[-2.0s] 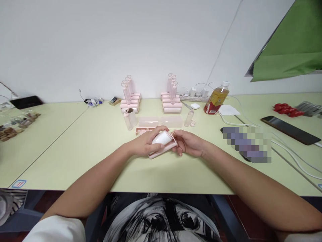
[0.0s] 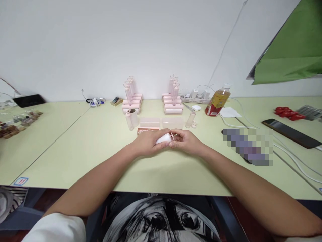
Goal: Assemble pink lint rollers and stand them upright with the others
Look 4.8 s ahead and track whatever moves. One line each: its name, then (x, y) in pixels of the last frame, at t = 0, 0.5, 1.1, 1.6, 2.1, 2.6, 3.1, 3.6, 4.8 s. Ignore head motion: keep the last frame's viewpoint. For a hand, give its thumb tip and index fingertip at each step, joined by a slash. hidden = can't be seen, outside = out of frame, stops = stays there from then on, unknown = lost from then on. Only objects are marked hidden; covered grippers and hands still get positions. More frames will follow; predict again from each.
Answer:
white lint roll: (164, 139) (163, 137) (164, 139) (166, 144) (166, 143) (166, 145) (166, 145) (166, 145) hidden
pink roller housing: (170, 141) (168, 142) (168, 146) (167, 152) (166, 151) (164, 153) stops
clear pink handle: (190, 120) (190, 120) (190, 120) (191, 118) (190, 119) (183, 124) (156, 131) (158, 134) (161, 139)
pink heart-loop handle cap: (194, 126) (194, 126) hidden hidden hidden hidden (177, 135) (179, 141) (179, 141)
left hand: (170, 144)/(172, 132) (170, 142)/(169, 132) (169, 144)/(167, 133) (169, 149)/(167, 141) (167, 143)/(166, 136) (170, 143)/(168, 127) (162, 134)/(157, 130) (166, 137)/(165, 132) (176, 141)/(173, 138)
right hand: (169, 145)/(165, 136) (167, 142)/(163, 132) (193, 117)/(198, 113) (186, 123)/(188, 124) (187, 126)/(189, 126) (178, 132)/(178, 131) (175, 131)/(173, 129) (176, 133)/(176, 135) (180, 130)/(177, 131)

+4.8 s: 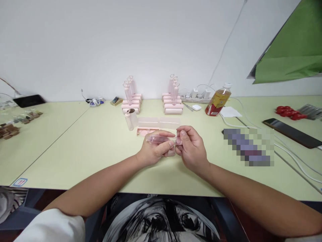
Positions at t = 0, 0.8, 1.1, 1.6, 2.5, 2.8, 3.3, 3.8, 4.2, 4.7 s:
white lint roll: hidden (164, 142) (145, 121) (146, 123) (148, 125) (150, 126) (150, 126) (147, 110) (163, 111) (174, 120)
pink roller housing: (169, 153) (169, 148) (151, 123) (152, 125) (154, 129) (155, 131) (157, 130) (150, 117) (163, 119) (171, 126)
clear pink handle: (160, 140) (173, 124) (170, 126) (168, 128) (168, 131) (169, 134) (166, 132) (160, 133) (158, 136) (162, 134)
pink heart-loop handle cap: (179, 141) (183, 132) (184, 133) (184, 134) (182, 136) (182, 138) (176, 142) (168, 145) (157, 149) hidden
translucent roller cover: (170, 123) (170, 123) (170, 123) (170, 123) (170, 123) (170, 123) (170, 123) (172, 124) (173, 125) (183, 111)
left hand: (175, 142)/(173, 138) (166, 151)/(163, 142) (152, 117)/(152, 123) (153, 119)/(152, 121) (156, 124)/(152, 122) (157, 125)/(154, 124) (146, 116)/(159, 126) (162, 129)/(164, 131) (163, 128)/(165, 128) (165, 132)/(166, 137)
right hand: (180, 130)/(177, 131) (182, 128)/(181, 130) (178, 132)/(178, 132) (174, 136)/(176, 132) (173, 137)/(172, 133) (172, 139)/(169, 134) (170, 139)/(170, 135) (172, 129)/(169, 127) (176, 130)/(175, 122) (191, 114)/(188, 114)

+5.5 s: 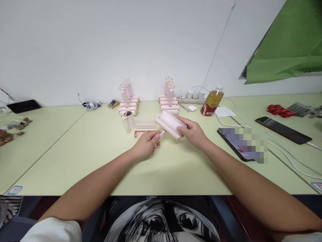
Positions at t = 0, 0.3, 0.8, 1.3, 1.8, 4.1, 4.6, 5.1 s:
pink roller housing: (168, 128) (167, 127) (169, 124) (147, 98) (144, 100) stops
clear pink handle: (160, 136) (160, 135) (158, 120) (145, 88) (140, 90) (144, 89) stops
pink heart-loop handle cap: hidden hidden (145, 119) (144, 75) (139, 81) (143, 80) stops
translucent roller cover: (173, 121) (172, 121) (172, 123) (147, 100) (144, 102) stops
clear pink handle: (126, 124) (126, 124) (126, 124) (126, 124) hidden (126, 133) (125, 134) (123, 132)
left hand: (161, 135)/(164, 139) (163, 134)/(163, 137) (159, 120)/(152, 115) (150, 82)/(145, 75) (149, 84)/(143, 81) (123, 138)/(126, 127) (125, 139)/(126, 129) (131, 120)/(132, 112)
right hand: (178, 127)/(173, 118) (175, 128)/(170, 120) (185, 117)/(173, 124) (170, 129)/(168, 129) (165, 136)/(164, 136) unknown

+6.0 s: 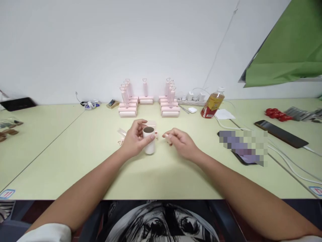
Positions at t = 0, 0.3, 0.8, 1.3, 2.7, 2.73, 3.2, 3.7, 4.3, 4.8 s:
white lint roll: (149, 141) (156, 150) (154, 153) (154, 153) (157, 153) (158, 153) (162, 145) (172, 134) (170, 131) (168, 133)
round pink end cap: (167, 137) (168, 136) (161, 140) (160, 140) (160, 139) (160, 139) hidden hidden hidden hidden
round pink end cap: hidden hidden hidden hidden hidden hidden hidden (150, 135) (152, 130) (154, 129)
left hand: (155, 136)/(147, 124) (165, 149)/(158, 131) (166, 151)/(160, 133) (166, 151)/(161, 133) (162, 144)/(159, 133) (162, 143)/(158, 133) (143, 140)/(141, 144) (153, 136)/(153, 138) (152, 130)/(144, 135) (154, 133)/(150, 137)
right hand: (168, 135)/(170, 141) (169, 134)/(169, 131) (164, 143)/(165, 143) (164, 145)/(163, 144) (159, 152)/(156, 138) (159, 153)/(156, 138) (163, 144)/(164, 132) (178, 126)/(176, 127) (176, 126)/(177, 127) (172, 130)/(175, 131)

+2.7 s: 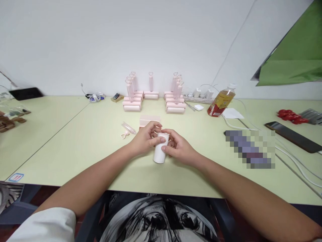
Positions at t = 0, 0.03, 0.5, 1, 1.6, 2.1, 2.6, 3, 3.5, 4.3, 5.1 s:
white lint roll: (160, 149) (161, 149) (165, 141) (176, 130) (175, 128) (172, 129) (172, 130) (173, 129) (173, 128) (167, 137) (167, 144)
pink roller housing: (158, 129) (158, 129) (158, 129) (158, 129) (158, 129) (158, 129) (158, 129) (158, 129) (156, 130) (154, 134) (161, 146)
round pink end cap: hidden hidden hidden (153, 130) (156, 125) (158, 125) (159, 123) (162, 123) (161, 123) hidden hidden
left hand: (167, 140)/(163, 129) (166, 139)/(163, 129) (146, 135)/(144, 139) (157, 131)/(156, 133) (157, 125)/(148, 129) (159, 128)/(154, 132) (160, 132)/(154, 118) (159, 134)/(158, 121) (152, 135)/(152, 131) (155, 124)/(157, 125) (163, 130)/(163, 125)
right hand: (162, 148)/(159, 133) (162, 148)/(159, 134) (166, 140)/(168, 128) (184, 123)/(181, 124) (182, 123)/(182, 124) (177, 127)/(180, 128) (177, 127)/(175, 127) (179, 126)/(177, 126) (179, 128)/(180, 124) (172, 128)/(172, 129) (165, 146)/(167, 127)

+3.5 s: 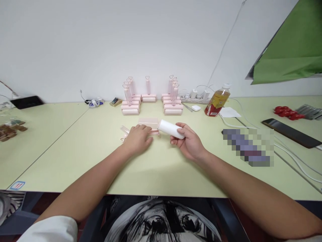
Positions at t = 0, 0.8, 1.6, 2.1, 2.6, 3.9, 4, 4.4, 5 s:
white lint roll: (171, 130) (165, 139) (166, 146) (168, 153) (171, 155) (165, 151) (164, 148) (163, 147) (162, 135)
pink roller housing: (153, 132) (151, 136) (158, 148) (161, 159) (164, 162) (160, 157) (159, 154) (160, 153) (158, 142)
left hand: (151, 137)/(151, 133) (153, 126)/(155, 127) (160, 132)/(161, 127) (162, 139)/(162, 144) (163, 139)/(158, 145) (163, 146)/(163, 138) (163, 145)/(161, 137) (163, 144)/(159, 138) (156, 127)/(153, 132)
right hand: (177, 129)/(178, 125) (170, 129)/(170, 130) (164, 148)/(165, 128) (166, 154)/(158, 134) (170, 156)/(158, 140) (163, 156)/(161, 127) (163, 153)/(160, 128) (163, 153)/(158, 133) (164, 144)/(163, 128)

